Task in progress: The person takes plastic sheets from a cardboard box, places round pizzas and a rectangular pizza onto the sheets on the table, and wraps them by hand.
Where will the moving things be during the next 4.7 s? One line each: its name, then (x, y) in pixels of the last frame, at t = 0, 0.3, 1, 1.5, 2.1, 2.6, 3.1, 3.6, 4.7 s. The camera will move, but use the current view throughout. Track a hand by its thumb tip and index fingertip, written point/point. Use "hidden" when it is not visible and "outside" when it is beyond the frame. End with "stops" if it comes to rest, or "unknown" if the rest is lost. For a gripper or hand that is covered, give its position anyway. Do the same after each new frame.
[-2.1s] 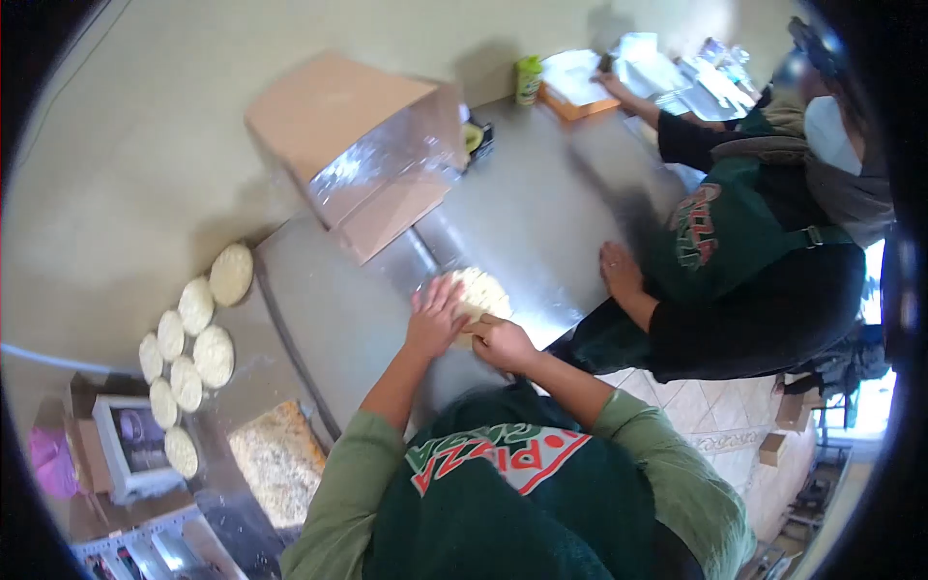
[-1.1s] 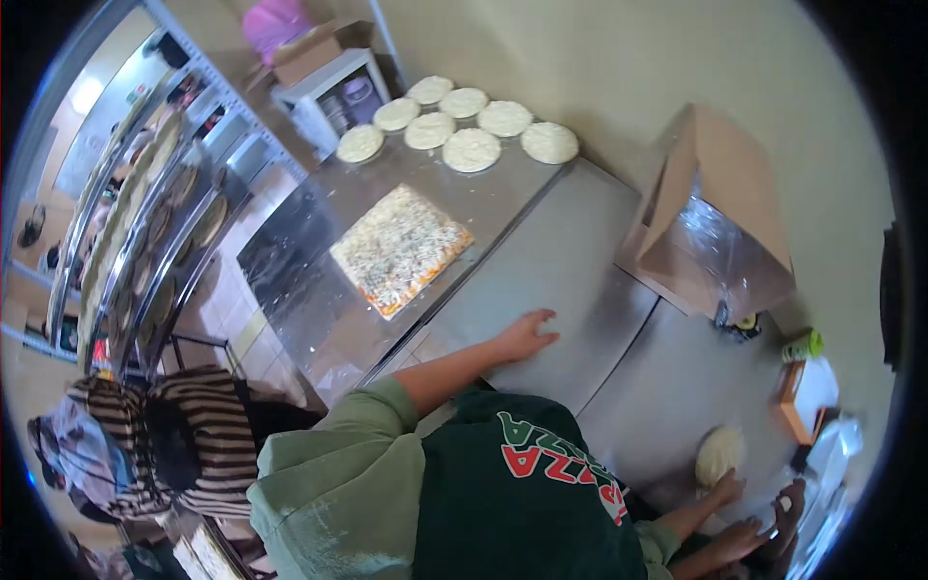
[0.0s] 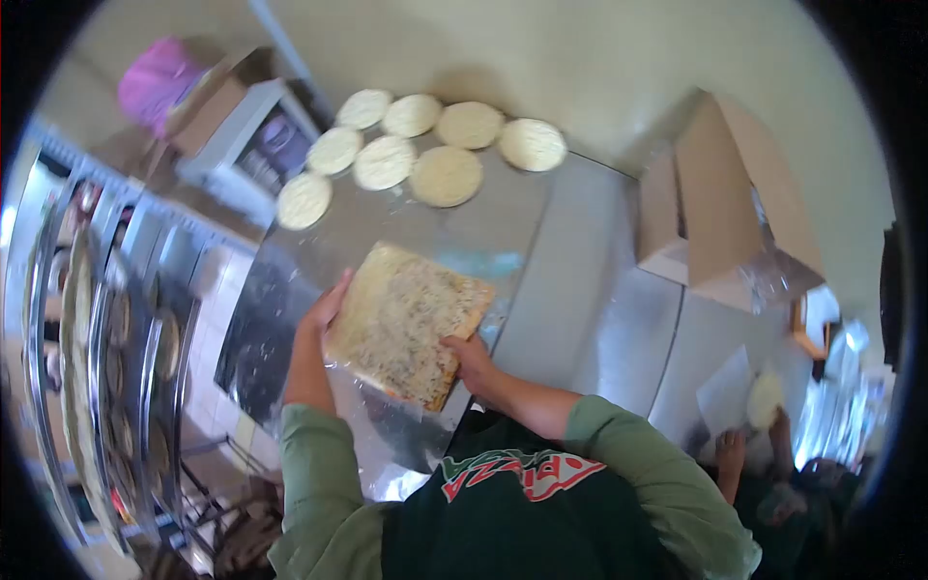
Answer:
rectangular pizza: (409, 325) (454, 331) (716, 384) (758, 387) stops
clear plastic sheet: hidden hidden hidden (698, 249) (678, 236) (585, 273) (602, 296) (580, 363) (586, 372)
left hand: (346, 273)/(363, 289) (375, 295)/(403, 306) (721, 364)/(716, 366) (752, 305)/(758, 284) (733, 274)/(732, 255) (661, 293)/(668, 272) (633, 324)/(612, 307) (610, 347)/(613, 359) (571, 336)/(567, 342)
right hand: (440, 342)/(445, 327) (504, 333)/(502, 311) (745, 398)/(748, 388) (769, 377)/(782, 368) (749, 256)/(752, 246) (738, 250)/(753, 239) (708, 355)/(700, 340) (656, 376)/(653, 370) (696, 385)/(692, 387)

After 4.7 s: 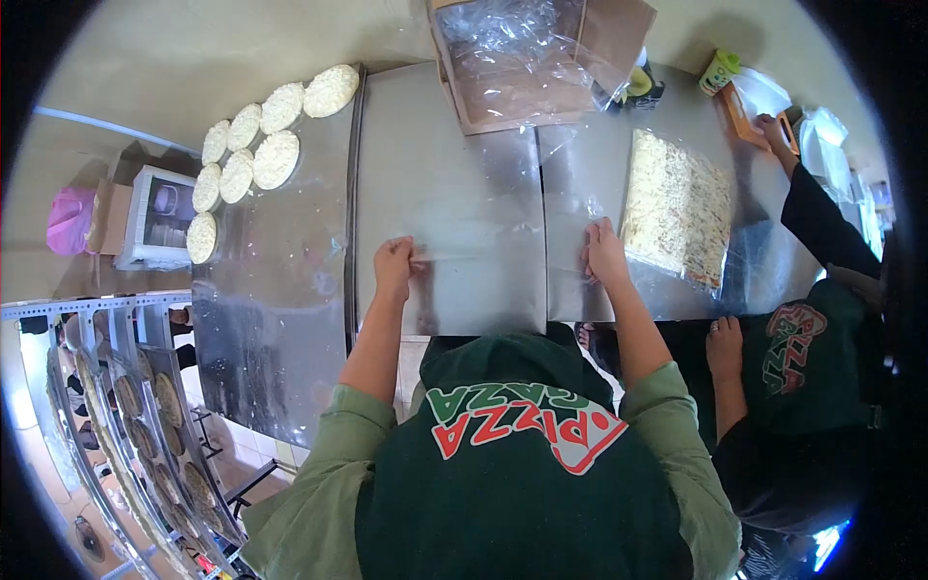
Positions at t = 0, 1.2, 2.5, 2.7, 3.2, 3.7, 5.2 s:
round cheese pizza: (276, 159) (276, 159) (473, 250) (506, 247) (507, 247) (507, 247) (494, 240)
clear plastic sheet: (503, 261) (515, 255) (515, 255) (515, 255) (517, 258) (544, 265) (495, 242)
left hand: (404, 235)/(408, 241) (268, 212)/(277, 213) (403, 218)/(465, 221) (443, 211)/(500, 221) (418, 254)/(405, 244) (479, 262)/(464, 229) (465, 244)/(454, 232)
right hand: (591, 226)/(592, 231) (553, 273)/(551, 240) (583, 263)/(586, 238) (586, 264)/(589, 239) (594, 257)/(618, 244) (612, 254)/(621, 255) (509, 238)/(527, 229)

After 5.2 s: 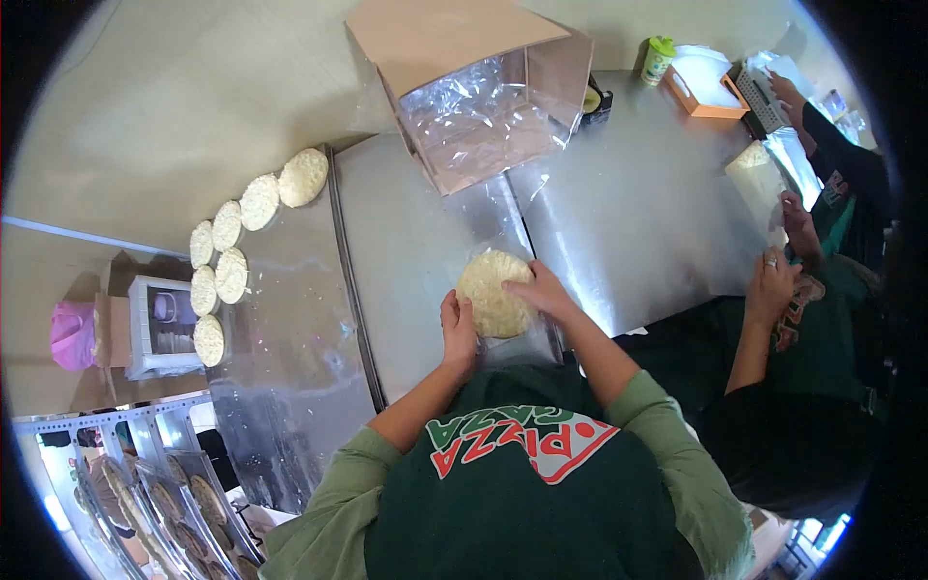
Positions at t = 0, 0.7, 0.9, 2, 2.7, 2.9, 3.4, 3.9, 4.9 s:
round cheese pizza: (496, 293) (656, 217) (722, 234) (722, 234) (722, 234) (722, 234) (722, 234) (722, 234) hidden
clear plastic sheet: (496, 293) (655, 217) (722, 234) (722, 234) (722, 234) (722, 234) (722, 234) (722, 234) hidden
clear plastic sheet: hidden (448, 141) (409, 183) (469, 267) (456, 290) (488, 307) (541, 301) (564, 288) (556, 281)
left hand: (469, 301)/(454, 291) (449, 164)/(444, 137) (379, 217)/(401, 187) (444, 279)/(449, 285) (377, 289)/(393, 306) (404, 311)/(411, 319) (500, 298)/(492, 288) (531, 299)/(528, 269) (467, 322)/(441, 259)
right hand: (508, 285)/(522, 271) (643, 224)/(656, 216) (603, 213)/(602, 199) (493, 275)/(497, 268) (515, 257)/(510, 257) (570, 254)/(575, 257) (606, 266)/(609, 268) (621, 260)/(624, 252) (576, 297)/(566, 268)

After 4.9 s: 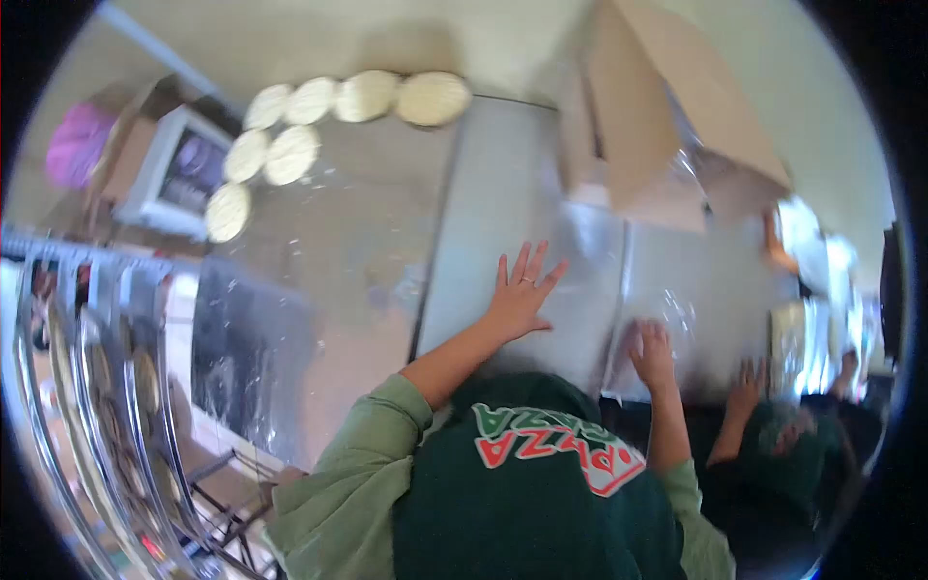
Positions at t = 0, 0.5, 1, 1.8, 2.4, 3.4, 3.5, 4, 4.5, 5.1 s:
round cheese pizza: (228, 212) (228, 212) (241, 214) (626, 339) (643, 337) (643, 337) (643, 337) (643, 337) (653, 337) (639, 333)
clear plastic sheet: (602, 319) (602, 319) (602, 319) (602, 319) (599, 334) (626, 336) (629, 339) (640, 342) (651, 337) (637, 332)
left hand: (547, 329)/(564, 262) (200, 264)/(224, 242) (220, 257)/(228, 213) (584, 281)/(627, 310) (560, 301)/(552, 286) (637, 346)/(638, 320) (649, 342)/(659, 325) (671, 354)/(690, 310) (625, 339)/(649, 323) (624, 327)/(637, 299)
right hand: (636, 349)/(641, 321) (625, 356)/(640, 313) (627, 351)/(644, 313) (670, 336)/(675, 321) (565, 386)/(572, 372) (666, 352)/(691, 339) (669, 347)/(695, 334) (685, 363)/(684, 359) (670, 360)/(678, 345) (613, 372)/(618, 358)

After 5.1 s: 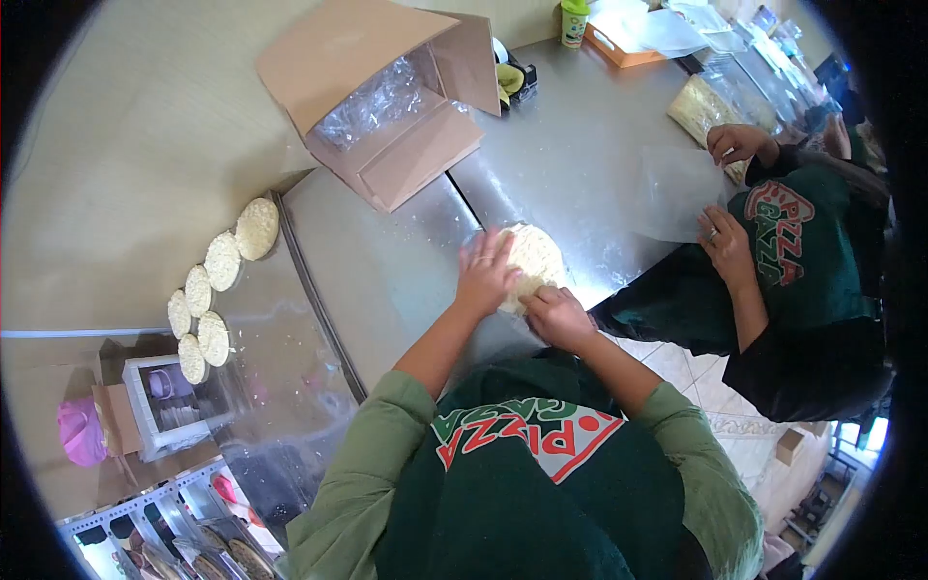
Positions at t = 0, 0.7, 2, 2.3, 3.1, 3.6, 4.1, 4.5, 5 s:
round cheese pizza: (525, 267) (578, 221) (735, 161) stops
clear plastic sheet: (525, 267) (578, 221) (735, 161) stops
clear plastic sheet: hidden hidden hidden hidden hidden (385, 123) (348, 166) (343, 199) (356, 257)
left hand: (515, 270)/(507, 238) (420, 287)/(401, 280) (407, 562)/(416, 556) (359, 574)/outside (441, 104)/(419, 60) (402, 151)/(389, 148) (364, 177)/(345, 170) (347, 234)/(344, 224) (325, 292)/(328, 278)
right hand: (534, 317)/(528, 302) (596, 201)/(604, 194) (419, 285)/(403, 270) (459, 263)/(443, 247) (538, 242)/(530, 224) (528, 230)/(521, 207) (393, 196)/(375, 169) (363, 159)/(357, 127) (403, 210)/(391, 189)

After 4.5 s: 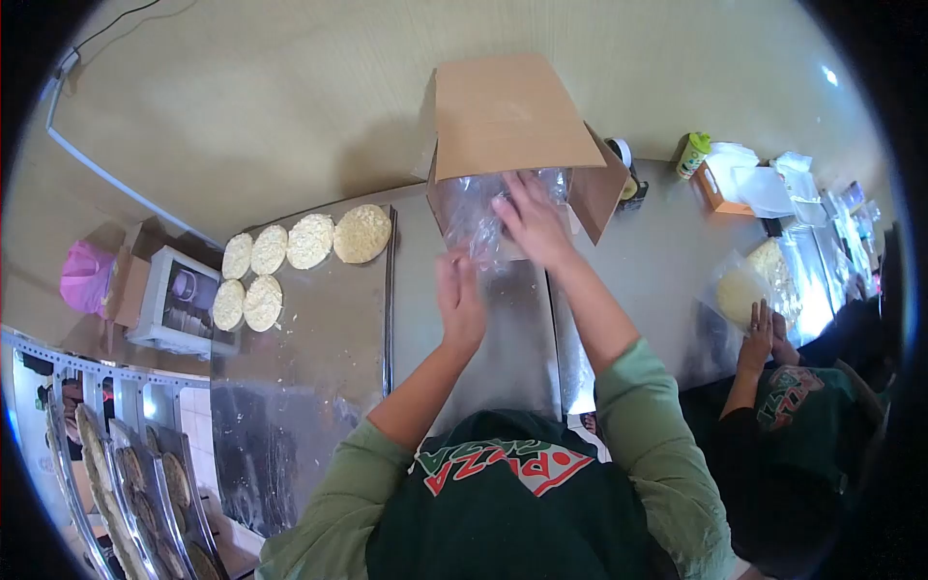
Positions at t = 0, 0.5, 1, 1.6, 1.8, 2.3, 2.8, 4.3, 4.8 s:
clear plastic sheet: (476, 232) (472, 284) (384, 317) (441, 347) (446, 364) (477, 361) (527, 351) (540, 360) (571, 356)
left hand: (467, 262)/(466, 252) (436, 299)/(440, 289) (363, 343)/(370, 335) (364, 363)/(365, 342) (369, 327)/(369, 302) (446, 313)/(445, 321) (524, 347)/(511, 347) (464, 335)/(462, 340) (547, 369)/(540, 318)
right hand: (502, 207)/(507, 178) (522, 266)/(518, 244) (503, 162)/(507, 151) (478, 323)/(477, 327) (465, 351)/(471, 346) (514, 343)/(510, 322) (538, 332)/(534, 332) (623, 335)/(628, 328) (637, 337)/(642, 331)

